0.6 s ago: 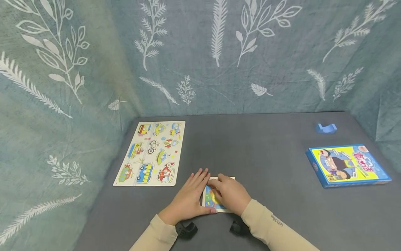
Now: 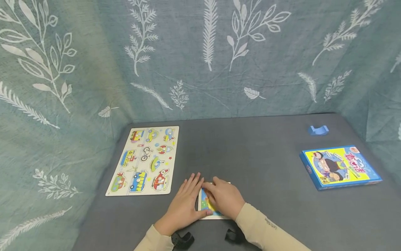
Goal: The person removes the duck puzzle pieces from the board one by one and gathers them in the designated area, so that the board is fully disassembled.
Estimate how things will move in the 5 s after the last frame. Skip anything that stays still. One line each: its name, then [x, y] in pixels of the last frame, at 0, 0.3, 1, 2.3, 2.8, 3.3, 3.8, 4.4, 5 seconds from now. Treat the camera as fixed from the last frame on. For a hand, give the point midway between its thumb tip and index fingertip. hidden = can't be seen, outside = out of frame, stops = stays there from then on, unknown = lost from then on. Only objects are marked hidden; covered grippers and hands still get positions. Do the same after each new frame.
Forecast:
blue corner puzzle piece with orange beak: hidden hidden [210, 188] [233, 168] stops
yellow duck head puzzle piece: [214, 190] [214, 190] [214, 190] [214, 190] [213, 191] [212, 191] [217, 181] [249, 166] [251, 167]
right hand: [195, 187] [195, 186] [197, 187] [220, 166] [196, 194] [198, 191] [204, 180] [235, 165] [211, 188]

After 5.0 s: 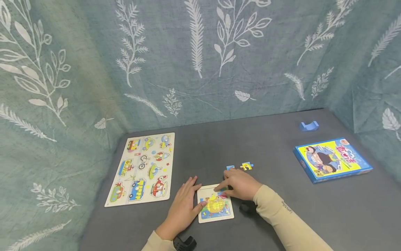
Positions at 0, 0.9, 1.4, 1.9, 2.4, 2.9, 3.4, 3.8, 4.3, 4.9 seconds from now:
blue and green corner puzzle piece: [222, 191] [221, 191] [242, 168] [259, 160] [262, 162] stops
blue, green and orange edge puzzle piece: [205, 202] [205, 202] [205, 202] [205, 202] [205, 202] [205, 202] [205, 202] [202, 201] [205, 202] [234, 184]
left hand: [196, 190] [197, 192] [197, 191] [197, 192] [200, 196] [201, 199] [198, 193] stops
right hand: [210, 190] [209, 193] [229, 166] [246, 160] [251, 161] [250, 160] [197, 190] [193, 198] [195, 199] [225, 183]

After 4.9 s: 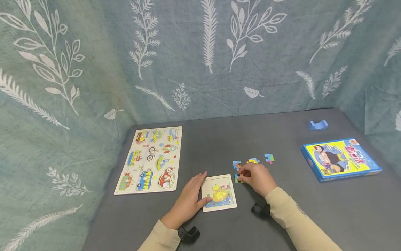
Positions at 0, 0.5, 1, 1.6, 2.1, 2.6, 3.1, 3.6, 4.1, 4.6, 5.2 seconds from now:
yellow duck body puzzle piece: [219, 193] [219, 193] [217, 193] [217, 187] [254, 174] stops
pink and yellow duck tail puzzle piece: [228, 190] [228, 190] [228, 190] [228, 190] [228, 190] [228, 190] [227, 191] [227, 189] [272, 173] stops
right hand: [229, 177] [222, 180] [206, 191] [207, 184] [244, 172] [230, 176] [216, 190] [219, 184] [262, 169] [235, 173] [202, 199]

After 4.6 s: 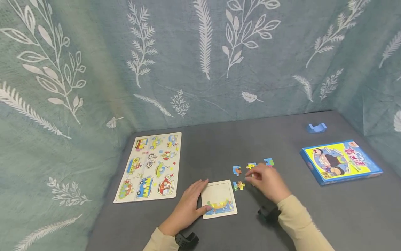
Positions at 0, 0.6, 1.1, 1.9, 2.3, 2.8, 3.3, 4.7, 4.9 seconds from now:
blue water corner puzzle piece with green patch: [211, 211] [210, 210] [210, 209] [211, 203] [210, 208] [234, 190] [242, 199] stops
yellow and blue duck belly puzzle piece: [220, 208] [220, 208] [220, 208] [220, 208] [220, 208] [220, 208] [220, 208] [213, 209] [212, 210]
right hand: [235, 178] [202, 205] [199, 207] [201, 202] [200, 205] [222, 187] [229, 197] [203, 207] [202, 210]

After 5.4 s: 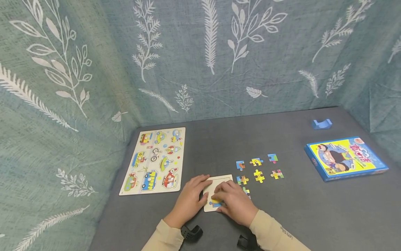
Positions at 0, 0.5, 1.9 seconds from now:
yellow and blue duck belly puzzle piece: [216, 202] [217, 202] [261, 190]
right hand: [206, 202] [206, 199] [245, 186]

